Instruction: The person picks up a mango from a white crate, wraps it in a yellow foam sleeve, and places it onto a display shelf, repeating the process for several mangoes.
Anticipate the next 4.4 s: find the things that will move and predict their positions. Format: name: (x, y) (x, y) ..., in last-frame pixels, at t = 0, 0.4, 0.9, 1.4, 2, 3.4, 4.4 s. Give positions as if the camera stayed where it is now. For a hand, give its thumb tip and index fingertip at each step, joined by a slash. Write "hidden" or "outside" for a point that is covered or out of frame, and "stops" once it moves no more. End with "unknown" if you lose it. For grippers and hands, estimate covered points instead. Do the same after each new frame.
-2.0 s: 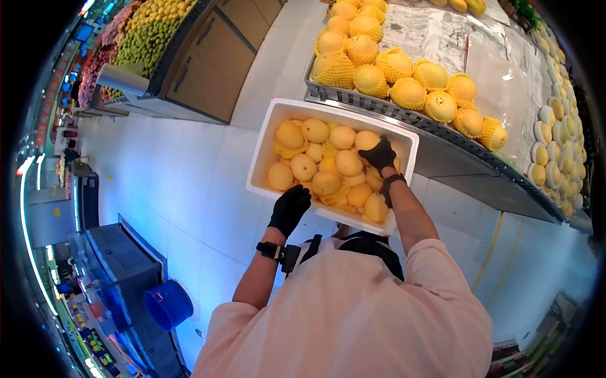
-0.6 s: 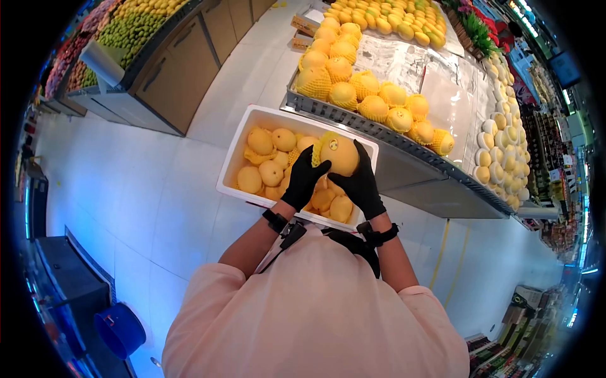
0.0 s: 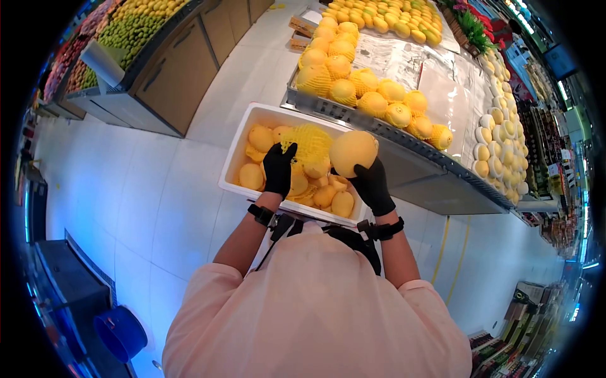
yellow mango with sticker: (353, 153) (365, 150) (357, 164) (362, 156) (367, 165) (361, 158) (353, 147)
yellow foam net sleeve: (308, 145) (314, 152) (321, 147) (324, 139) (321, 164) (334, 161) (334, 143)
left hand: (295, 147)/(294, 144) (300, 155)/(293, 146) (309, 159)/(302, 149) (306, 157)/(308, 153) (311, 166)/(306, 147) (326, 170)/(335, 147) (329, 162)/(337, 131)
right hand: (342, 173)/(353, 148) (346, 165)/(357, 148) (365, 172)/(355, 156) (371, 160)/(357, 150) (375, 172)/(365, 160) (355, 166)/(365, 152) (339, 161)/(361, 138)

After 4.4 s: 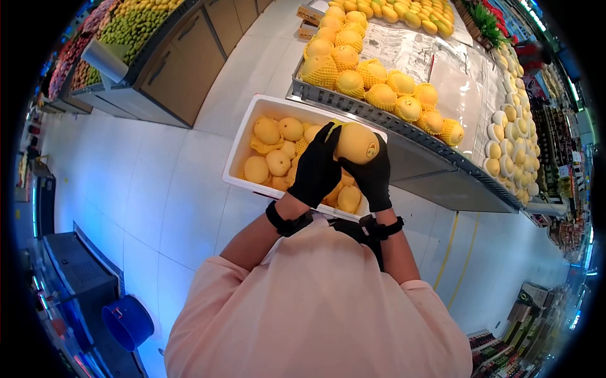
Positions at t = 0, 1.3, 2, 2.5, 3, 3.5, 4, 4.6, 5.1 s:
yellow mango with sticker: (357, 144) (330, 140) (348, 155) (365, 157) (402, 167) (445, 186) (484, 171) (468, 140) (468, 143)
yellow foam net sleeve: (337, 140) (326, 161) (330, 158) (345, 169) (383, 173) (432, 189) (473, 170) (462, 142) (461, 145)
left hand: (332, 159)/(340, 127) (321, 162)/(322, 140) (340, 183)/(335, 128) (368, 184)/(360, 134) (406, 196)/(402, 151) (450, 208)/(447, 175) (456, 189)/(455, 160) (431, 182)/(423, 162) (424, 176)/(417, 160)
right hand: (342, 158)/(366, 134) (349, 166)/(354, 153) (349, 179)/(357, 137) (354, 186)/(385, 135) (420, 192)/(438, 146) (450, 206)/(458, 170) (481, 183)/(495, 160) (464, 145)/(480, 137) (464, 152)/(480, 138)

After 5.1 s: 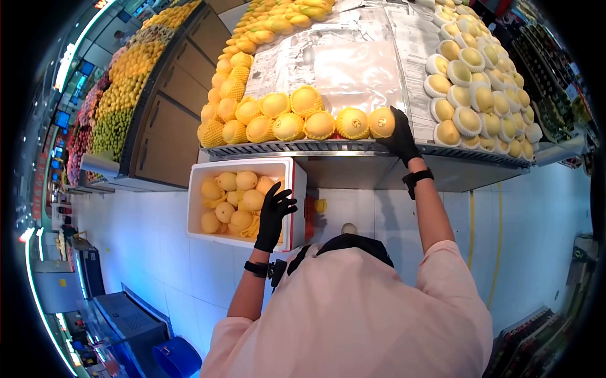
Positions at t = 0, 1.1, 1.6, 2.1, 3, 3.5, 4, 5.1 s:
yellow mango with sticker: (267, 185) (267, 185) (267, 185) (267, 185) (282, 189) (263, 191) (222, 189) (186, 218)
yellow foam net sleeve: hidden (281, 205) (281, 205) (281, 205) (279, 200) (277, 198) (231, 180) (194, 197)
left hand: (284, 199)/(280, 184) (206, 221)/(210, 231) (217, 214)/(217, 213) (244, 204)/(248, 197) (291, 199)/(278, 180) (266, 194)/(269, 187) (231, 205)/(217, 181) (186, 202)/(194, 195)
right hand: (378, 137)/(391, 107) (340, 168)/(346, 180) (300, 206)/(299, 206) (290, 224)/(289, 222) (305, 225)/(306, 226) (291, 221)/(290, 222) (224, 202)/(242, 184) (193, 228)/(186, 202)

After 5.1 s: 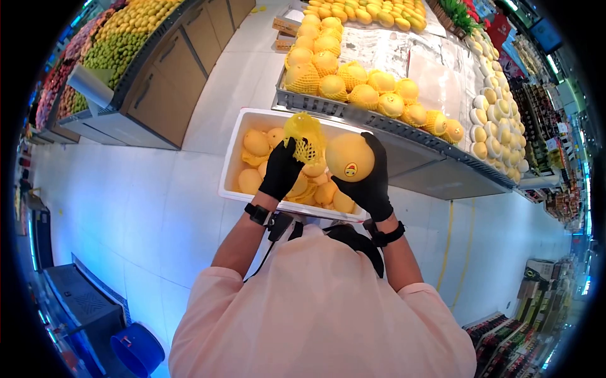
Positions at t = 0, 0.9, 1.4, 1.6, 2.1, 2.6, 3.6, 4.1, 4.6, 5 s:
yellow mango with sticker: (349, 157) (364, 146) (358, 148) (356, 148) (342, 143) (324, 152) (369, 155) (408, 152) (467, 120) (454, 97)
yellow foam net sleeve: (304, 138) (313, 140) (329, 144) (331, 147) (324, 144) (307, 152) (354, 151) (394, 149) (458, 116) (448, 94)
left hand: (292, 142)/(302, 137) (309, 153)/(314, 144) (322, 153)/(306, 128) (331, 160)/(321, 116) (317, 143)/(326, 126) (299, 135)/(325, 134) (339, 138)/(355, 136) (384, 135)/(393, 134) (382, 143)/(388, 140) (368, 153)/(375, 147)
right hand: (337, 174)/(366, 137) (371, 151)/(364, 134) (356, 159)/(363, 137) (355, 160)/(364, 137) (336, 154)/(354, 129) (329, 166)/(342, 132) (377, 156)/(375, 139) (415, 158)/(413, 138) (467, 124)/(468, 111) (454, 96)/(452, 87)

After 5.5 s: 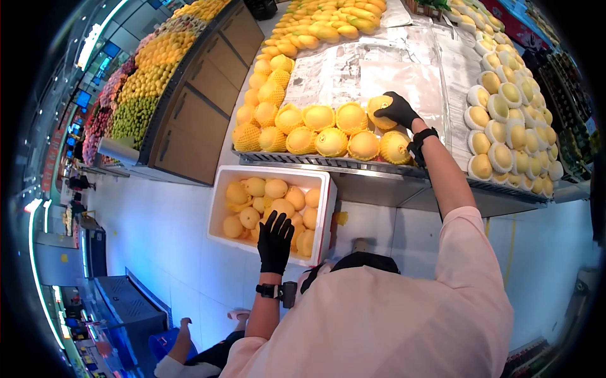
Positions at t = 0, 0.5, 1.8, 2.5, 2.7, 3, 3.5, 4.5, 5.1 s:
left hand: (261, 224)/(275, 212) (264, 222)/(277, 210) (258, 221)/(257, 227) (234, 224)/(235, 227) (230, 226)/(233, 227) (247, 228)/(251, 227) (299, 241)/(301, 225) (307, 249)/(312, 235) (305, 252)/(314, 233)
right hand: (377, 115)/(381, 99) (375, 128)/(378, 101) (380, 187)/(385, 188) (312, 238)/(314, 247) (303, 242)/(304, 242) (308, 249)/(310, 246) (316, 248)/(316, 247) (323, 248)/(323, 249) (318, 253)/(318, 255)

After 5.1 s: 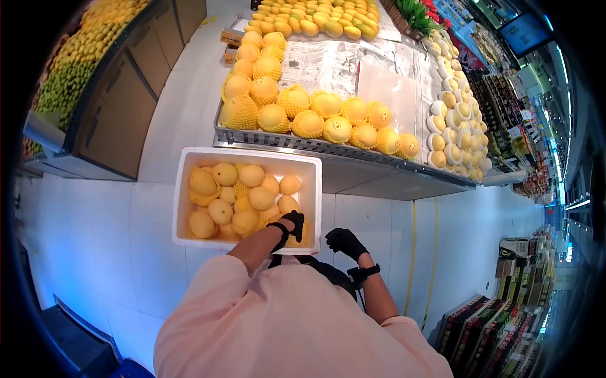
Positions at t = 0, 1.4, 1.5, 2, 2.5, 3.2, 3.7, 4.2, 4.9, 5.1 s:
yellow mango: (300, 232) (269, 208) (271, 213) (274, 215) (263, 218) (339, 214) (371, 224) (366, 223) (324, 201) (310, 199)
yellow foam net sleeve: hidden (297, 231) (297, 231) (297, 231) (297, 231) (297, 231) (297, 231) (297, 228) (278, 200) (272, 202)
left hand: (298, 241)/(299, 221) (280, 225)/(253, 193) (279, 236)/(252, 195) (277, 238)/(262, 201) (284, 248)/(272, 222) (282, 219)/(286, 217) (300, 232)/(295, 228) (292, 220)/(296, 217) (263, 202)/(264, 190) (257, 205)/(256, 190)
right hand: (330, 237)/(328, 240) (281, 211)/(272, 199) (276, 226)/(274, 199) (280, 225)/(292, 193) (282, 227)/(282, 197) (354, 218)/(336, 203) (387, 227)/(370, 212) (383, 225)/(366, 212) (339, 204)/(322, 192) (326, 201)/(303, 190)

